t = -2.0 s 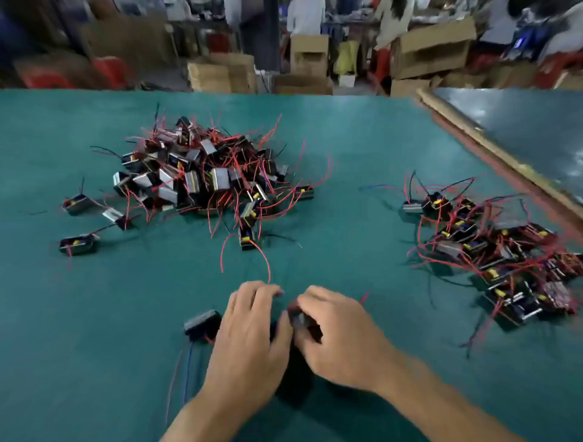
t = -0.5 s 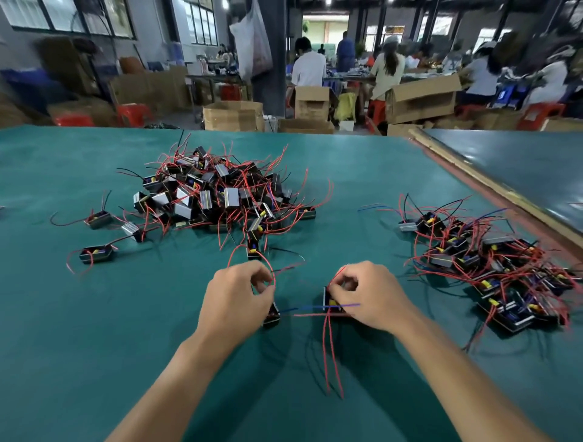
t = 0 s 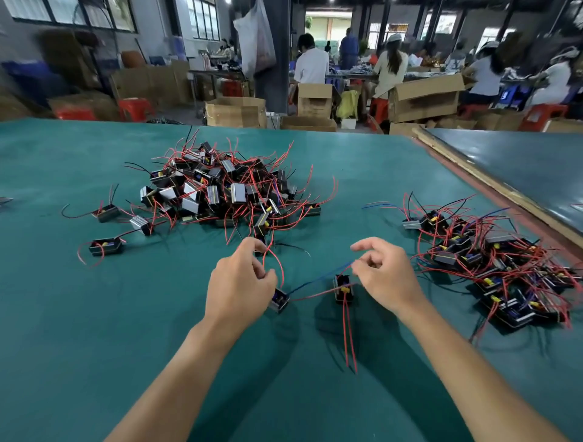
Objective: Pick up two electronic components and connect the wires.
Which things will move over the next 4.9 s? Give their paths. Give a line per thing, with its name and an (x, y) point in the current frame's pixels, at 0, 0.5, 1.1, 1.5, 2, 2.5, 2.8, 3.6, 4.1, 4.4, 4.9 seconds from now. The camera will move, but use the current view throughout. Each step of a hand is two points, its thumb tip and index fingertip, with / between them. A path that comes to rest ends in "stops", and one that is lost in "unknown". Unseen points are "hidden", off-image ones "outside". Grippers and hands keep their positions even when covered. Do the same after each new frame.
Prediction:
black module with blue and red wires: (278, 300) (282, 295) (280, 283) (280, 308) (281, 345) (279, 352) (274, 355) (283, 347) (280, 347) stops
black module with red wires: (343, 289) (344, 288) (343, 285) (333, 288) (336, 327) (337, 330) (336, 330) (334, 325) stops
left hand: (269, 269)/(269, 253) (301, 306)/(307, 281) (289, 297)/(293, 256) (298, 279)/(295, 288) (297, 282)/(317, 263) (288, 297)/(321, 250) (298, 288)/(317, 264) (302, 289)/(321, 294) (319, 280)/(321, 293) (316, 279)/(315, 288) (314, 286)/(316, 298)
right hand: (356, 266)/(349, 256) (371, 251)/(364, 248) (356, 261)/(349, 264) (342, 264)/(335, 264) (325, 288)/(327, 282) (321, 293)/(313, 270) (320, 295)/(315, 282) (316, 293)/(317, 270) (315, 294)/(319, 287) stops

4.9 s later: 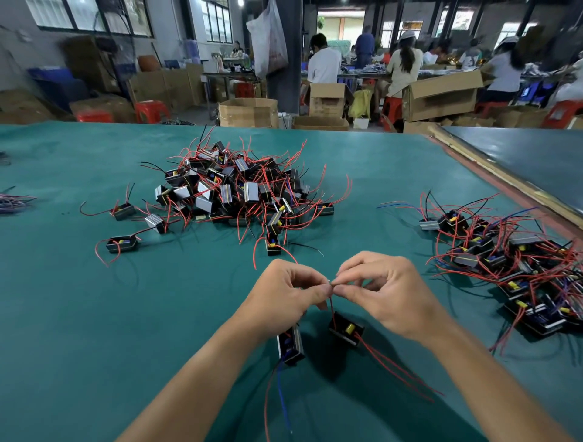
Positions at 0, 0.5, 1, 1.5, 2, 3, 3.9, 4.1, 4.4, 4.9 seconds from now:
black module with blue and red wires: (290, 344) (289, 351) (290, 349) (291, 351) (290, 352) stops
left hand: (328, 286)/(330, 298) (334, 298)/(337, 309) (335, 287)/(334, 298) (337, 289)/(335, 301) (339, 292)/(337, 301) (341, 293)/(341, 299) (337, 293)/(338, 305) (337, 293)/(339, 304) (341, 298)/(341, 303) (341, 293)/(341, 297)
right hand: (331, 290)/(331, 289) (330, 286)/(337, 286) (335, 288)/(327, 286) (338, 290)/(339, 292) (340, 296)/(344, 305) (344, 288)/(350, 300) (340, 284)/(342, 285) (341, 289)/(346, 296) (342, 292)/(354, 305) (342, 284)/(354, 303)

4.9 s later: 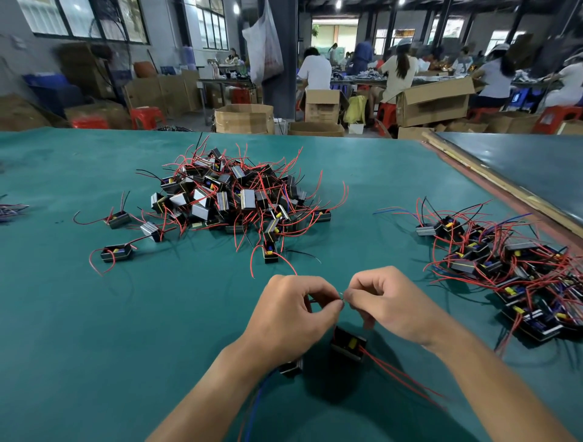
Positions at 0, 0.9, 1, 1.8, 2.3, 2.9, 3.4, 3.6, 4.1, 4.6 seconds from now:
black module with blue and red wires: (291, 366) (354, 299) (348, 296) (427, 262) stops
black module with red wires: (348, 344) (440, 273) stops
black module with splayed red wires: (270, 252) (270, 252) (270, 252) (270, 252) (270, 252) (349, 311) (354, 322) (362, 334) (360, 333) (364, 340)
black and silver module with red wires: (271, 231) (271, 231) (271, 231) (271, 231) (271, 231) (271, 231) (293, 265) (296, 304) (297, 305) (301, 305)
left hand: (340, 302)/(340, 306) (304, 286)/(293, 258) (303, 293)/(294, 265) (293, 279)/(285, 249) (273, 269)/(264, 252) (284, 255)/(274, 237) (293, 262)/(285, 260) (295, 291)/(287, 293) (293, 282)/(295, 289) (302, 286)/(311, 285)
right hand: (341, 293)/(353, 312) (375, 265)/(374, 251) (344, 294)/(341, 282) (348, 282)/(344, 260) (380, 268)/(382, 250) (321, 321)/(318, 306) (334, 315)/(326, 298) (336, 320)/(330, 298) (364, 301)/(344, 288) (336, 301)/(344, 312)

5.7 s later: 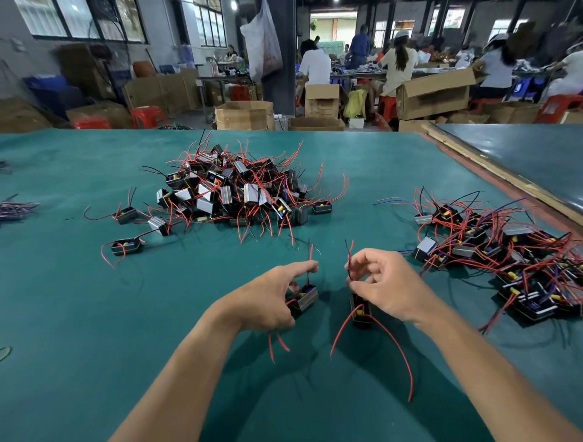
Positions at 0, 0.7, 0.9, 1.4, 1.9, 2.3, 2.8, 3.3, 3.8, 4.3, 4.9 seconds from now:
black module with splayed red wires: (361, 311) (367, 320) (367, 321) (367, 318) (367, 316) (365, 315) (363, 319) (363, 322) (366, 329) stops
black and silver module with red wires: (302, 300) (299, 313) (297, 315) (297, 314) (295, 317) stops
left hand: (290, 319)/(320, 264) (307, 269)/(311, 275) (319, 271)/(317, 278) (304, 267)/(313, 273) (321, 266)/(315, 279) (304, 263)/(311, 255) (322, 269)/(318, 276) (318, 269)/(326, 263) (332, 267)/(335, 267) (331, 269)/(335, 276) (332, 271)/(331, 273)
right hand: (347, 286)/(347, 276) (343, 278)/(346, 278) (343, 279)/(350, 279) (348, 270)/(345, 275) (344, 268)/(341, 275) (353, 262)/(348, 272) (351, 272)/(349, 265) (349, 268)/(341, 273) (339, 278)/(327, 290) stops

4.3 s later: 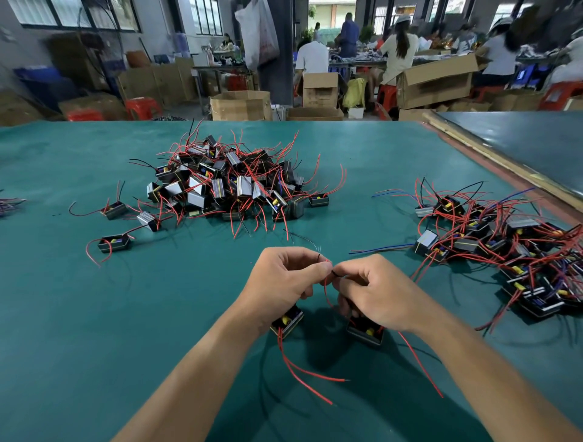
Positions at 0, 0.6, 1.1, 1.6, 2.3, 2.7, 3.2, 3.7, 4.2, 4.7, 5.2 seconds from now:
black and silver module with red wires: (287, 321) (287, 320) (287, 321) (286, 320) (283, 320) (280, 321) (276, 326) (275, 327) (275, 321) (277, 325) (283, 323)
left hand: (327, 266)/(331, 273) (328, 267)/(326, 270) (330, 269)/(335, 269) (328, 265)/(329, 266) (321, 256)/(321, 268) (317, 250)/(317, 265) (324, 258)/(314, 275) (316, 268)/(310, 272) (320, 249)/(310, 275) (313, 260)/(309, 273) (330, 266)/(321, 271)
right hand: (330, 277)/(321, 291) (333, 278)/(320, 291) (334, 283)/(324, 300) (326, 281)/(322, 297) (317, 297)/(346, 314) (322, 294)/(354, 306) (320, 307)/(345, 311) (320, 304)/(347, 309) (324, 299)/(342, 310) (322, 302)/(350, 315) (322, 281)/(333, 306)

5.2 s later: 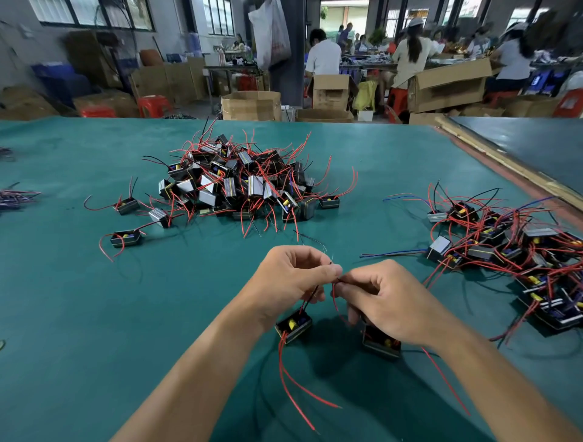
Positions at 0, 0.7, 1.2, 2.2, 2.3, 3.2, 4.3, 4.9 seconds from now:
black module with splayed red wires: (381, 341) (378, 338) (377, 337) (372, 357) (362, 356) (359, 350) stops
left hand: (342, 269)/(333, 274) (336, 275)/(340, 271) (333, 274)/(329, 280) (319, 270)/(326, 265) (327, 277)/(332, 268) (336, 268)/(344, 267) (344, 280)/(348, 282) (343, 284)/(351, 286)
right hand: (334, 284)/(344, 310) (335, 281)/(346, 308) (341, 278)/(349, 303) (336, 286)/(331, 300) (340, 280)/(332, 295) (341, 272)/(337, 267) (343, 273)/(341, 274) (347, 281)/(355, 297)

